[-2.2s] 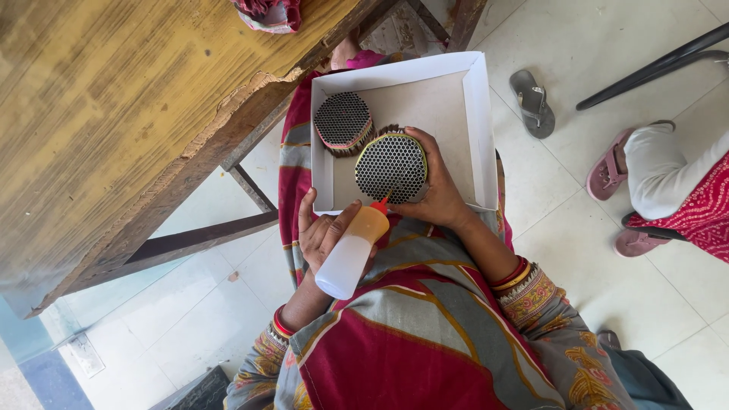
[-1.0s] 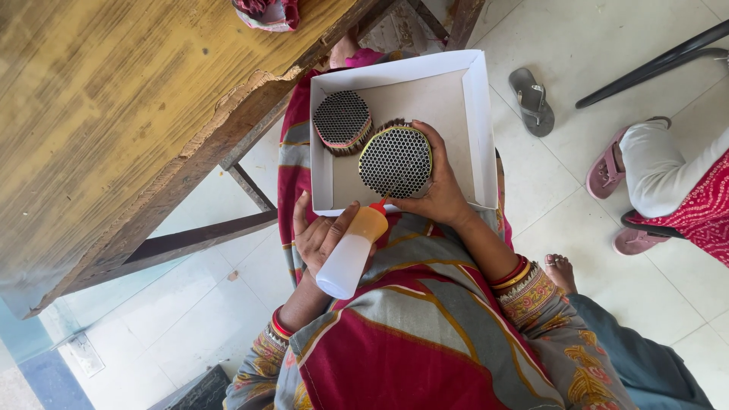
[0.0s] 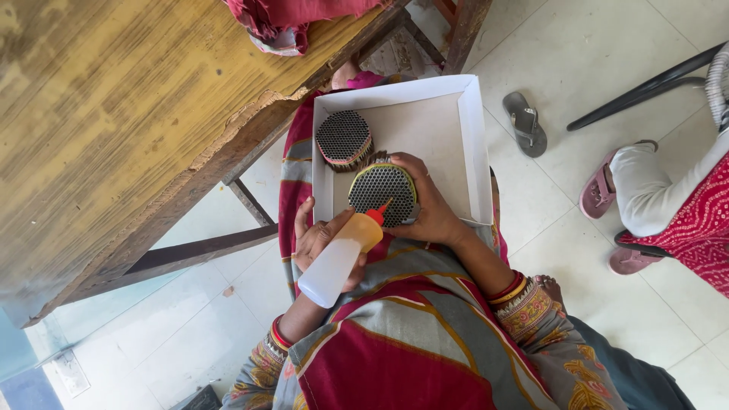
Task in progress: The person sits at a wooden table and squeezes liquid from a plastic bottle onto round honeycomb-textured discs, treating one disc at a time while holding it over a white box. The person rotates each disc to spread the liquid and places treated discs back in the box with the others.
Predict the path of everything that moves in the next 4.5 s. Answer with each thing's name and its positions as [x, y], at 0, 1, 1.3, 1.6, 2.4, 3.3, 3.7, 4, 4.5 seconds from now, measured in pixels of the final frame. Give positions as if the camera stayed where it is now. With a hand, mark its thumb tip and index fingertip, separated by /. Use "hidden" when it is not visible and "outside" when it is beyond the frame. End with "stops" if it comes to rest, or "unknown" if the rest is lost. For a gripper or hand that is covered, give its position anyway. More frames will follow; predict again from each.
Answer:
plastic squeeze bottle with red nozzle: [341, 259] [356, 251] [354, 256] [355, 254] [358, 255] stops
left hand: [365, 249]/[350, 212] [380, 233]/[357, 205] [378, 237]/[357, 210] [378, 233]/[358, 208] [380, 235]/[361, 210] [379, 239]/[360, 213] stops
right hand: [384, 231]/[395, 159] [383, 238]/[383, 170] [383, 237]/[384, 169] [381, 238]/[384, 169] [382, 237]/[390, 167] [382, 235]/[392, 163] [383, 234]/[395, 160] stops

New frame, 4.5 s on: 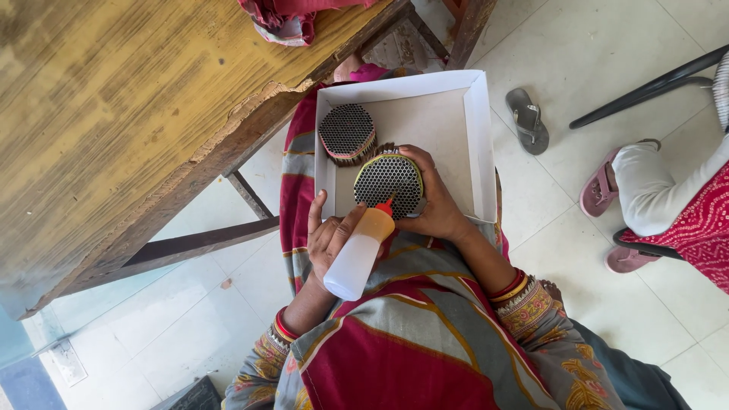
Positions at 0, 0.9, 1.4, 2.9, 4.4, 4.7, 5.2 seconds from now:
honeycomb disc with yellow band: [388, 184] [391, 180] stops
left hand: [384, 235]/[365, 210] [384, 239]/[360, 205] [383, 241]/[359, 206] stops
right hand: [387, 224]/[402, 150] [390, 222]/[408, 144] [389, 222]/[410, 143] [390, 215]/[419, 137] [392, 214]/[421, 137] [392, 215]/[417, 139] [392, 218]/[415, 139]

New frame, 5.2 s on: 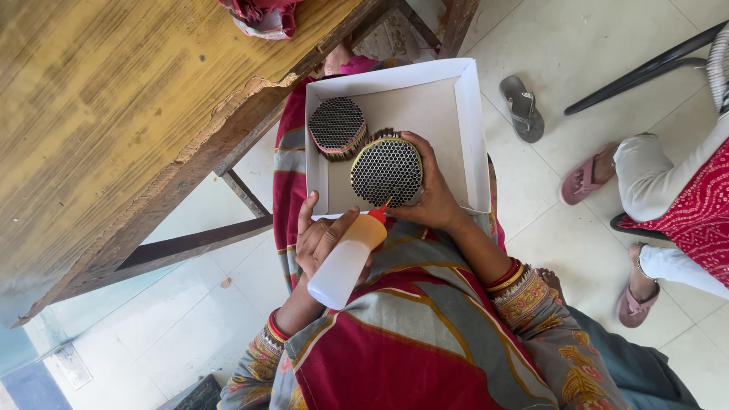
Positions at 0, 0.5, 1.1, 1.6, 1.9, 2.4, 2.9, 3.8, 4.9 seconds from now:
plastic squeeze bottle with red nozzle: [347, 260] [351, 242] [353, 244] [353, 243] [348, 245] [332, 232] [326, 208] [348, 237] [351, 245]
honeycomb disc with yellow band: [386, 172] [376, 187] [377, 186] [377, 185] [374, 185] [369, 190] [376, 187] [370, 181] [377, 183]
left hand: [371, 243]/[356, 211] [379, 225]/[354, 193] [381, 222]/[354, 191] [380, 223]/[356, 195] [378, 226]/[352, 196] [345, 232]/[334, 208] [335, 214]/[332, 191] [371, 221]/[349, 191] [378, 222]/[355, 198]
right hand: [385, 215]/[405, 134] [380, 224]/[384, 157] [380, 225]/[386, 156] [379, 224]/[386, 153] [378, 224]/[385, 153] [369, 228]/[376, 155] [374, 228]/[384, 153] [370, 221]/[384, 146] [381, 222]/[390, 148]

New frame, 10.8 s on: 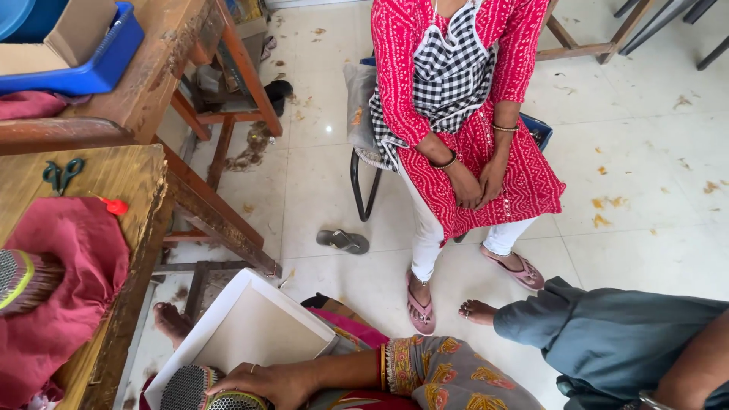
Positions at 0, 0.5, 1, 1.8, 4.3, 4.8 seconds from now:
honeycomb disc with yellow band: [237, 402] [237, 405] outside [239, 386] [226, 387] [225, 391]
right hand: outside/[215, 392] outside/[216, 392] outside/[207, 385] outside/[224, 355] outside/[212, 351] outside/[214, 356]

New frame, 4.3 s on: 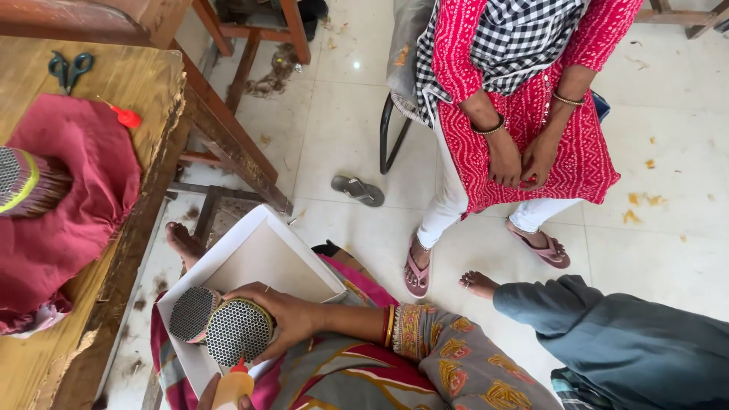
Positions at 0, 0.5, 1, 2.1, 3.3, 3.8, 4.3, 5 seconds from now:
honeycomb disc with yellow band: [239, 331] [236, 335] [243, 326] [243, 321] [248, 316] [250, 349] stops
red cloth: [63, 207] [63, 207] [63, 207] [63, 207] [63, 207] [63, 207] [63, 207] outside
right hand: [259, 367]/[228, 295] [258, 368]/[229, 300] [263, 358]/[237, 288] [263, 355]/[237, 282] [268, 346]/[246, 279] [261, 340]/[239, 305] outside [65, 213]/[52, 210]

